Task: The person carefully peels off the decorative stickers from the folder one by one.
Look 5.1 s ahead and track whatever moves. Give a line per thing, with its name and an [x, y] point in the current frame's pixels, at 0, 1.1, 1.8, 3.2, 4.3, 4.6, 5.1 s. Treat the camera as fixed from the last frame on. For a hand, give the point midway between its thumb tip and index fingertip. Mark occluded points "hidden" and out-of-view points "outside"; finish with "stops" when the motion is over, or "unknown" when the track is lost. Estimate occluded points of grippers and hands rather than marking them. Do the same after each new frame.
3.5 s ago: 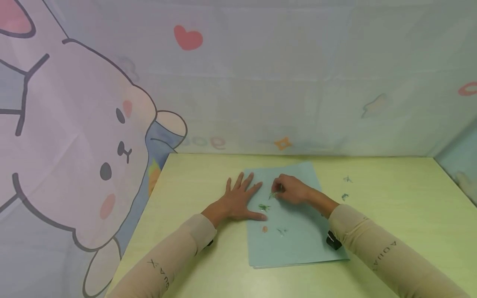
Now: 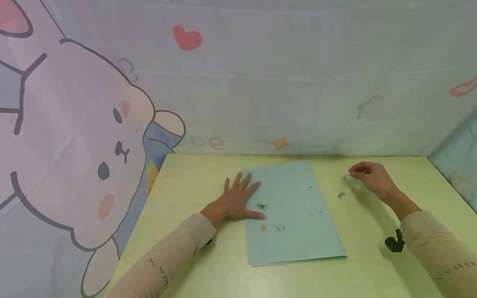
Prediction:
pale green sprig sticker: [348, 175] [354, 186] stops
right hand: [340, 170] [344, 180] [345, 174] [289, 170] [259, 180] [253, 181] [252, 182]

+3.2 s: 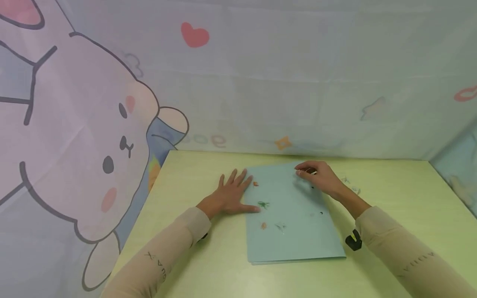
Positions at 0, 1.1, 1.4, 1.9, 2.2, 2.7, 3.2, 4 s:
right hand: [291, 170] [261, 179] [255, 180] stops

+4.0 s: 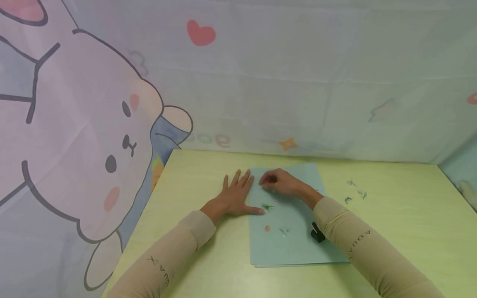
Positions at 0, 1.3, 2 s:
pink flower sticker: [262, 186] [266, 187] [278, 178]
right hand: [258, 183] [262, 183] [274, 175]

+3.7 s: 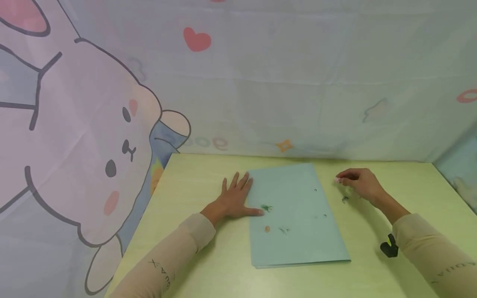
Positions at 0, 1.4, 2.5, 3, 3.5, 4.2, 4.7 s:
right hand: [330, 176] [328, 176] [291, 175] [275, 184] [265, 196] [261, 205] [261, 205]

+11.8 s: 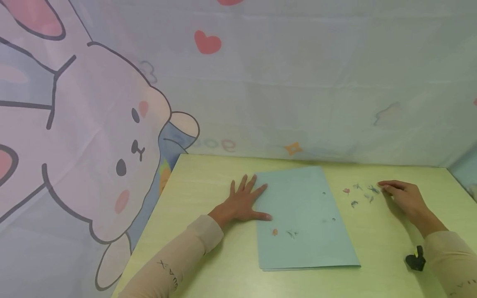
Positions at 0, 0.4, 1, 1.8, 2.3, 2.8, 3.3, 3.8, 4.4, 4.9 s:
right hand: [371, 181] [371, 181] [371, 180] [370, 180] [370, 180] [369, 180] [370, 180] [370, 181] [348, 175] [319, 174]

